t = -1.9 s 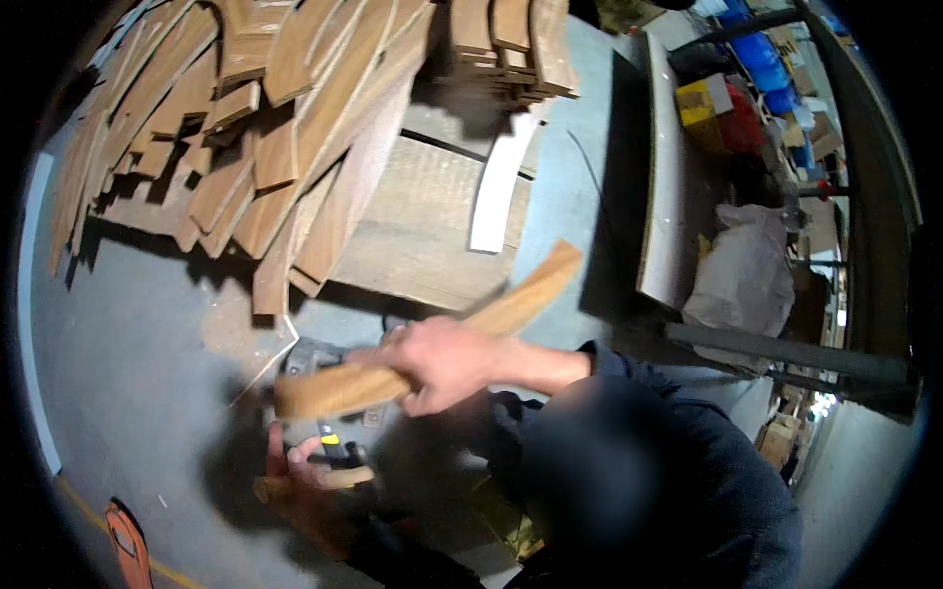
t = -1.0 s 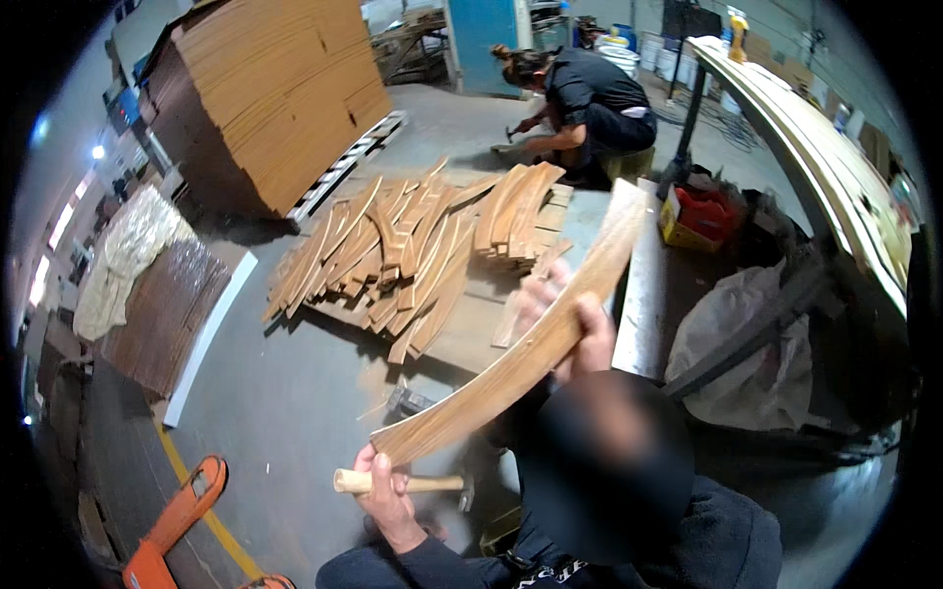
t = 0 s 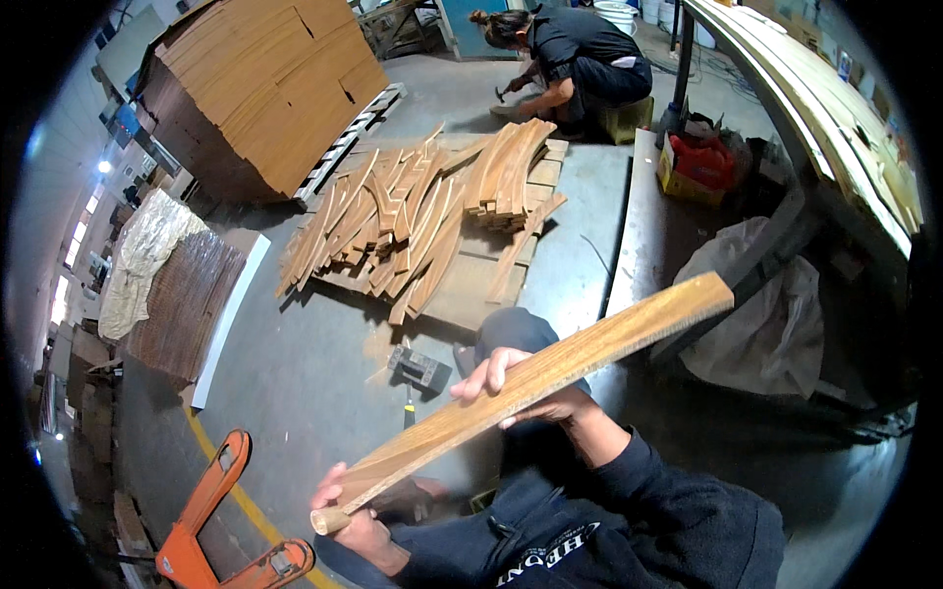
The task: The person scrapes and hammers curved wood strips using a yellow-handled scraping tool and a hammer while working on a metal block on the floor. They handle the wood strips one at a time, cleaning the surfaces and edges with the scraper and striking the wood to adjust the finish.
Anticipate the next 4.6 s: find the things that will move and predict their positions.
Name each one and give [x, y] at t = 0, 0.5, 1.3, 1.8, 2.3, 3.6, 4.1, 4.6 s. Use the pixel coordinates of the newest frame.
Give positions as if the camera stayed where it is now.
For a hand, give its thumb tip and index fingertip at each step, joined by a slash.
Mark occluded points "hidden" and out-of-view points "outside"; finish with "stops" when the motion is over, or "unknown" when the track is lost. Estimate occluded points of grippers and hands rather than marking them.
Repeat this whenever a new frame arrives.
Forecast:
curved wood strip: [530, 380] [520, 249] [439, 343] [433, 338] [420, 351] [420, 368] stops
wooden-handled claw hammer: [380, 504] [371, 459] [446, 447] [419, 447] [382, 372] [399, 376] [394, 378] [388, 374]
left hand: [356, 489]/[331, 488] [312, 438]/[313, 428] [449, 477]/[444, 477] [447, 463]/[434, 461] [396, 376]/[399, 380] [405, 375]/[399, 375] [402, 376]/[396, 377] [394, 373]/[383, 370]
right hand: [500, 431]/[497, 390] [509, 257]/[505, 240] [435, 349]/[433, 354] [449, 335]/[436, 324] [433, 357]/[418, 341] [419, 365]/[412, 365] stops

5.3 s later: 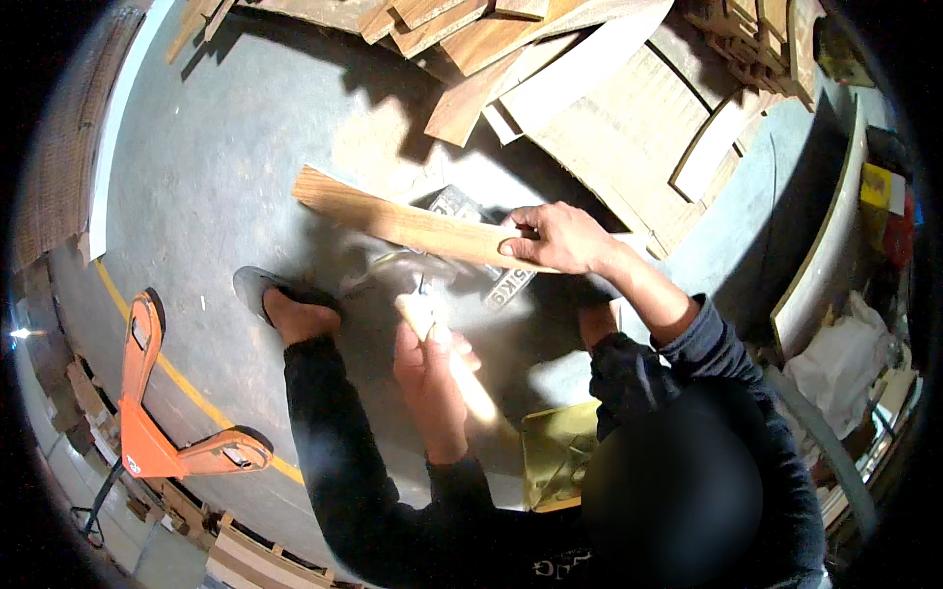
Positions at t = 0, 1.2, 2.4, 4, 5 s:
curved wood strip: [449, 237] [481, 241] [480, 239] [548, 193] [512, 173]
wooden-handled claw hammer: [433, 333] [492, 361] stops
yellow and black utility knife: hidden [396, 331] [460, 281] [353, 250] [488, 388]
left hand: [434, 329]/[425, 307] [429, 334]/[402, 321] [467, 295]/[446, 283] [390, 258]/[355, 254] [487, 373]/[492, 367]
right hand: [506, 250]/[509, 234] [531, 261]/[515, 213] [519, 263]/[522, 221] [580, 186]/[570, 189] [601, 220]/[601, 172]

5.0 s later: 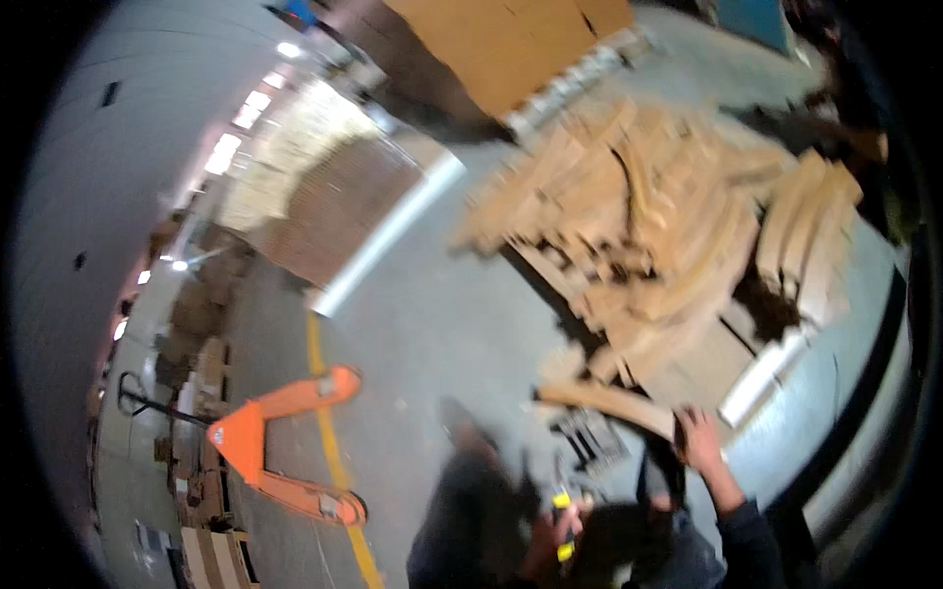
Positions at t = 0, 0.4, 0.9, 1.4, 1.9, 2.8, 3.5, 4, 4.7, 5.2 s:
curved wood strip: [622, 405] [575, 432] [578, 447] [575, 445] [580, 446] stops
yellow and black utility knife: [563, 511] [565, 474] [556, 456] [565, 461] [558, 452] [563, 462] [559, 459] [560, 457] [566, 462] [564, 464]
left hand: [567, 509]/[572, 512] [563, 484]/[572, 481] [565, 477]/[572, 485] [576, 480]/[575, 488] [569, 473]/[572, 483] [578, 475]/[577, 481] [574, 475]/[569, 480] [578, 470]/[581, 480] [578, 477]/[568, 470] [583, 481]/[581, 484]
right hand: [670, 440]/[673, 408] [630, 467]/[629, 435] [638, 475]/[650, 474] [629, 484]/[647, 487] [633, 486]/[650, 488] [632, 486]/[650, 487] [633, 486]/[649, 489] [629, 489]/[635, 492] stops

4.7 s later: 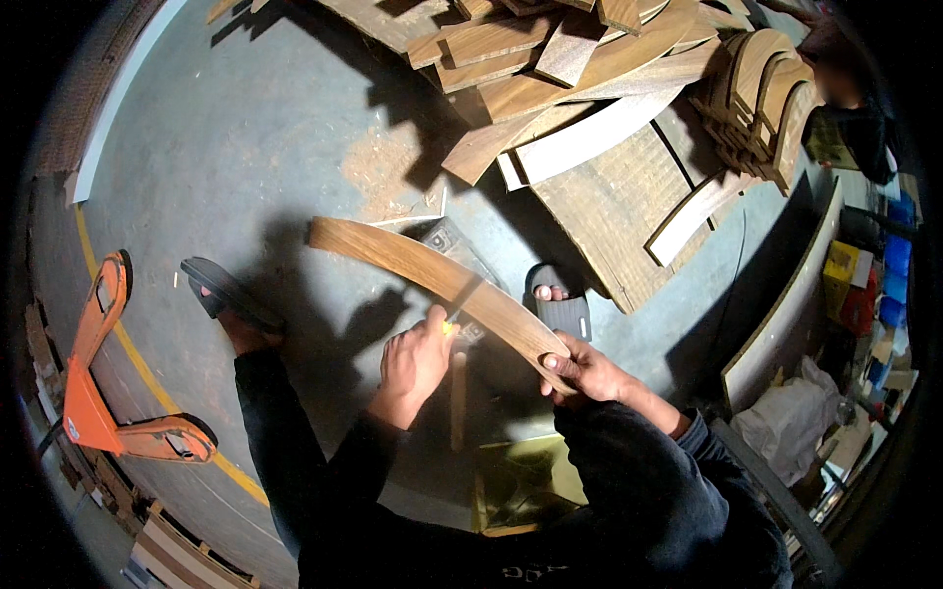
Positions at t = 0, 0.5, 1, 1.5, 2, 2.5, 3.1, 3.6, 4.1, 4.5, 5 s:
curved wood strip: [455, 283] [457, 283] [460, 284] [458, 243] [519, 251] [488, 244] [490, 257] [479, 258] [476, 257] stops
wooden-handled claw hammer: [458, 387] [458, 387] [457, 382] [456, 378] [454, 375] [403, 382] [408, 375] [429, 313] [435, 301] [436, 301] [413, 299]
yellow and black utility knife: [446, 327] [443, 331] [455, 325] [380, 342] [403, 351] [403, 351] hidden hidden hidden hidden hidden
left hand: [455, 332]/[436, 319] [467, 338]/[460, 339] [463, 338]/[447, 326] [404, 348]/[372, 345] [464, 360]/[446, 353] [424, 380]/[415, 371] [423, 370]/[428, 389] [438, 313]/[433, 321] [441, 307]/[425, 291] [440, 305]/[424, 284] [417, 310]/[400, 291]
right hand: [544, 357]/[539, 356] [545, 360]/[540, 356] [544, 361]/[540, 355] [554, 309]/[568, 273] [567, 284]/[570, 237] [503, 272]/[468, 245] [515, 283]/[491, 256] [514, 282]/[513, 244] [512, 275]/[516, 252] [515, 272]/[511, 252] [512, 267]/[508, 252]

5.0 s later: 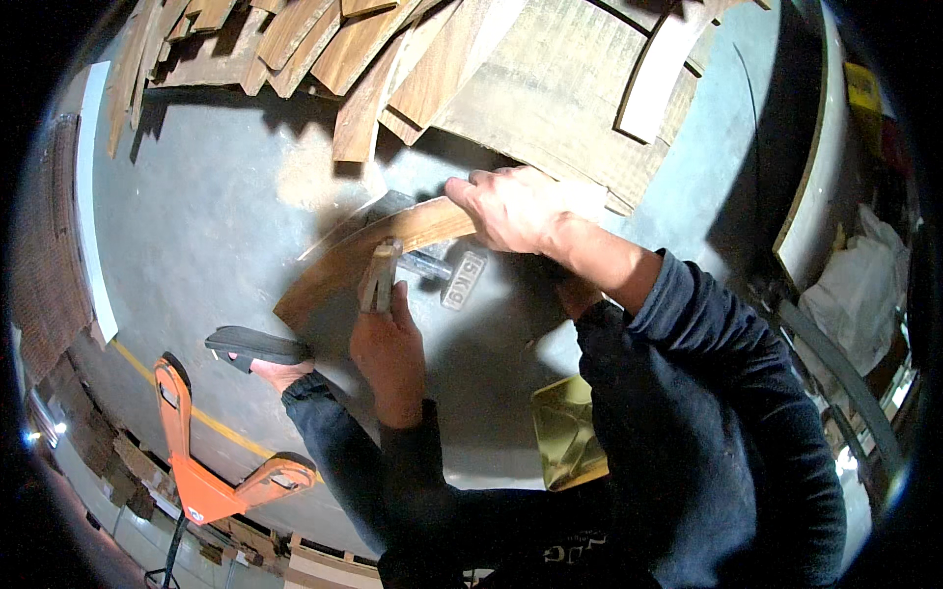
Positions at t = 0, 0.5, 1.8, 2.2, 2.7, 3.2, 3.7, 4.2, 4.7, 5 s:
wooden-handled claw hammer: [382, 294] [400, 330] hidden hidden hidden [449, 355] [449, 355] [445, 344] [386, 325] [389, 300]
yellow and black utility knife: hidden hidden [446, 277] [441, 272] [431, 270] [429, 276] [396, 338] stops
left hand: [400, 297]/[379, 285] [407, 330]/[382, 306] [454, 307]/[417, 276] [450, 298]/[425, 277] [441, 294]/[406, 268] [426, 289]/[441, 281] [413, 348]/[397, 344] [454, 341]/[443, 341] [407, 314]/[416, 318] [410, 301]/[404, 292]
right hand: [476, 214]/[467, 199] [485, 227]/[474, 195] [487, 229]/[468, 190] [487, 231]/[468, 191] [486, 231]/[469, 192] [484, 232]/[465, 191] [458, 244]/[463, 196] [422, 245]/[432, 205] [440, 240]/[442, 201] [468, 236]/[466, 199]

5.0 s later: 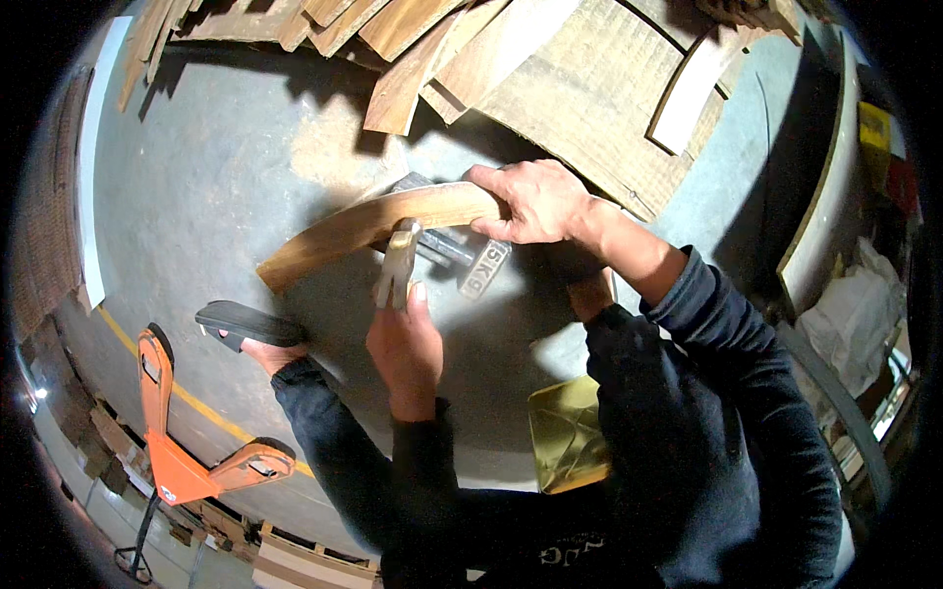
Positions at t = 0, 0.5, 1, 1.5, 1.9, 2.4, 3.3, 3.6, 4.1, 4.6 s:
curved wood strip: [430, 206] [430, 210] [433, 206] [423, 208] [433, 211] [439, 210] [418, 216] [417, 219] [404, 223] [413, 230]
wooden-handled claw hammer: [398, 287] [386, 284] [408, 292] [395, 303] [408, 292] [409, 294] [441, 330] [456, 326] hidden hidden
yellow and black utility knife: [392, 329] [392, 329] [392, 329] [392, 329] [392, 329] [392, 329] [392, 329] [402, 312] [431, 275] [423, 279]
left hand: [415, 291]/[409, 282] [406, 295]/[383, 276] [417, 306]/[387, 260] [419, 310]/[382, 270] [417, 305]/[394, 263] [418, 304]/[391, 268] [445, 330]/[428, 312] [408, 332]/[388, 325] [430, 263]/[447, 261] [431, 273]/[441, 284]
right hand: [481, 228]/[481, 190] [469, 232]/[472, 196] [452, 229]/[460, 184] [469, 232]/[473, 179] [474, 228]/[468, 185] [469, 227]/[472, 188] [481, 223]/[448, 186] [481, 231]/[437, 223] [533, 224]/[495, 172] [525, 256]/[504, 206]

